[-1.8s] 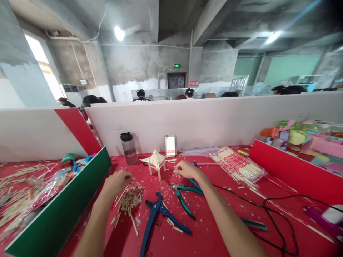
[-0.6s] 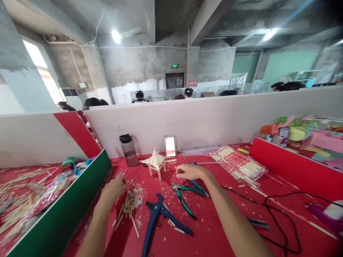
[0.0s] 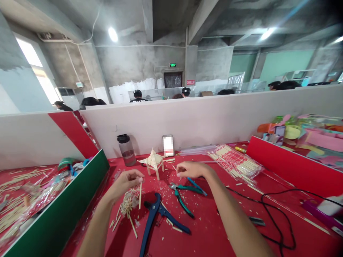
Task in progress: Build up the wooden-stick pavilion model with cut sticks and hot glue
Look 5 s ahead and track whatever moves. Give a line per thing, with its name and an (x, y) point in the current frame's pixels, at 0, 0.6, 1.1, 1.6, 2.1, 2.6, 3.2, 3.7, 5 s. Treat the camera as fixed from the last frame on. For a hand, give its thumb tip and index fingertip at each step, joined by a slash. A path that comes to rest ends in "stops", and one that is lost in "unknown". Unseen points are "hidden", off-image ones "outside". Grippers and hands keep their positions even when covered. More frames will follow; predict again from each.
thin wooden stick: (140, 196) (156, 192) (154, 191) (152, 182) (159, 182) (170, 190) (170, 188) (159, 179) (160, 181)
green-handled cutting pliers: (184, 194) (184, 194) (184, 194) (181, 192) (175, 204) (180, 193) (171, 197) (173, 195) (172, 194)
left hand: (144, 178)/(142, 179) (156, 183)/(155, 181) (159, 181)/(157, 183) (155, 181)/(156, 183) (161, 183)/(161, 186) (171, 191)/(172, 197) (172, 190)/(173, 195) (160, 181)/(162, 185) (162, 183)/(162, 188)
right hand: (178, 176)/(178, 176) (154, 203)/(157, 210) (174, 195)/(176, 186) (183, 196)/(181, 184) (172, 190)/(169, 190) (183, 178)/(182, 189) (164, 210)/(161, 190) (170, 192)/(165, 188) (171, 192)/(173, 203)

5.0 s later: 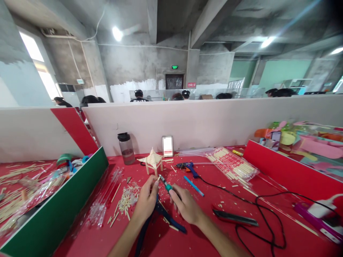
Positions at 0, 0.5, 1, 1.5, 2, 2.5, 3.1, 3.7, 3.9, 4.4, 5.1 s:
thin wooden stick: (159, 179) (158, 179) (158, 179) (158, 179) (158, 179) (158, 179) (157, 192) (163, 185) (164, 185) (170, 182) (171, 179)
green-handled cutting pliers: (171, 190) (170, 189) (170, 189) (170, 190) (170, 190) (170, 190) (173, 196) (179, 199) stops
left hand: (160, 181)/(161, 186) (159, 181)/(160, 185) (159, 181)/(161, 185) (159, 181)/(160, 186) (159, 181)/(160, 185) (159, 181)/(160, 185) (159, 180)/(160, 177) (161, 181)/(160, 179) (161, 183)/(160, 184) (146, 164)/(147, 158) (148, 164)/(152, 158)
right hand: (170, 190)/(171, 200) (170, 189)/(167, 194) (170, 191)/(164, 188) (169, 191)/(168, 199) (169, 191)/(165, 193) (169, 190)/(168, 199) (174, 202)/(176, 193) (166, 192)/(163, 186) (168, 189)/(164, 189) (174, 182)/(168, 183) (175, 182)/(172, 182)

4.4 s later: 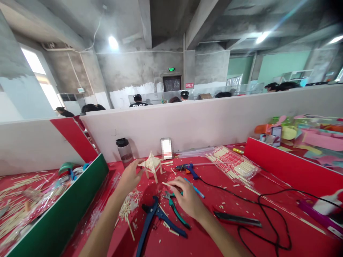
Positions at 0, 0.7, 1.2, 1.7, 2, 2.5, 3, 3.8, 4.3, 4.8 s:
thin wooden stick: (168, 186) (170, 183) (163, 184) (163, 183) (162, 181) (162, 181) (161, 180) (162, 181) (163, 181) (168, 184)
wooden-stick pavilion model: (152, 165) (156, 168) (158, 174) stops
light blue pen: (195, 188) (195, 188) (195, 188) (195, 188) (195, 188) (195, 188) (195, 188) (195, 188) (195, 188) (189, 182)
left hand: (144, 169)/(146, 163) (147, 169)/(151, 162) (147, 175)/(153, 166) (147, 175)/(156, 173) (145, 176)/(156, 177) (145, 176)/(156, 177) (145, 176)/(156, 178) (146, 176)/(156, 178) (146, 176)/(156, 178) (150, 171)/(151, 169)
right hand: (171, 186)/(166, 187) (174, 186)/(171, 186) (166, 187)/(164, 188) (166, 185)/(164, 186) (166, 184)/(164, 186) (165, 184)/(163, 185) (165, 184)/(162, 184) (164, 183)/(162, 184) (164, 184)/(162, 183) (188, 175)/(186, 174)

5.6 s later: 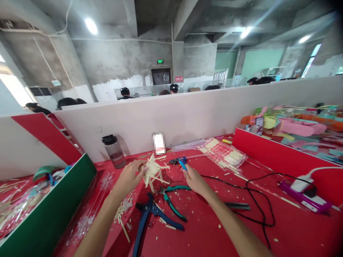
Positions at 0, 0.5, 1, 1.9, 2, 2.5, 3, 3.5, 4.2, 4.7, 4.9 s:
light blue pen: (184, 166) (184, 166) (173, 176) (167, 182) (167, 182) (166, 183) (166, 182) (171, 179) (166, 182) (167, 182) (172, 175)
right hand: (184, 170)/(180, 167) (181, 165)/(178, 163) (171, 175)/(171, 176) (167, 182)/(164, 181) (167, 182)/(164, 182) (166, 183)/(163, 182) (166, 183)/(164, 182) (171, 178)/(169, 177) (167, 182)/(164, 182) (167, 182)/(164, 181) (175, 176)/(171, 174)

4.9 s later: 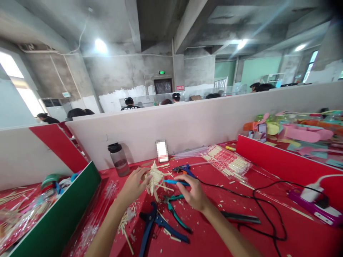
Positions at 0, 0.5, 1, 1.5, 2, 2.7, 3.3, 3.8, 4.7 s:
light blue pen: (176, 183) (189, 186) (191, 183) (199, 216) (174, 212) (182, 220) (176, 198) (199, 197) (199, 197)
left hand: (151, 175)/(151, 172) (151, 174)/(150, 172) (138, 173)/(139, 169) (167, 210)/(169, 201) (155, 199)/(158, 196) (161, 205)/(166, 204) (146, 197)/(148, 184) (144, 197)/(152, 178) (149, 197)/(152, 185)
right hand: (179, 183)/(175, 182) (185, 190)/(186, 187) (184, 187)/(186, 184) (166, 201)/(168, 198) (173, 197)/(164, 193) unknown

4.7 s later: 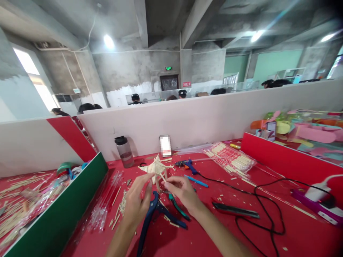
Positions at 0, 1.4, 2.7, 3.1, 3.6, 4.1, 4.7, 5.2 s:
thin wooden stick: (163, 178) (165, 201) (168, 201) (168, 201) (168, 201) (167, 200) stops
green-handled cutting pliers: (176, 203) (183, 189) (199, 171) (196, 169) (196, 174) (190, 188) (185, 194) (183, 195)
left hand: (150, 185)/(154, 175) (167, 193)/(168, 185) (170, 191)/(170, 184) (169, 192)/(170, 184) (170, 192)/(170, 185) (169, 190)/(169, 183) stops
right hand: (164, 184)/(162, 186) (184, 191)/(184, 194) (193, 169)/(192, 170) (194, 172)/(194, 166) (196, 176)/(194, 164) (192, 186)/(185, 173) (191, 208)/(175, 189) (189, 208)/(174, 188)

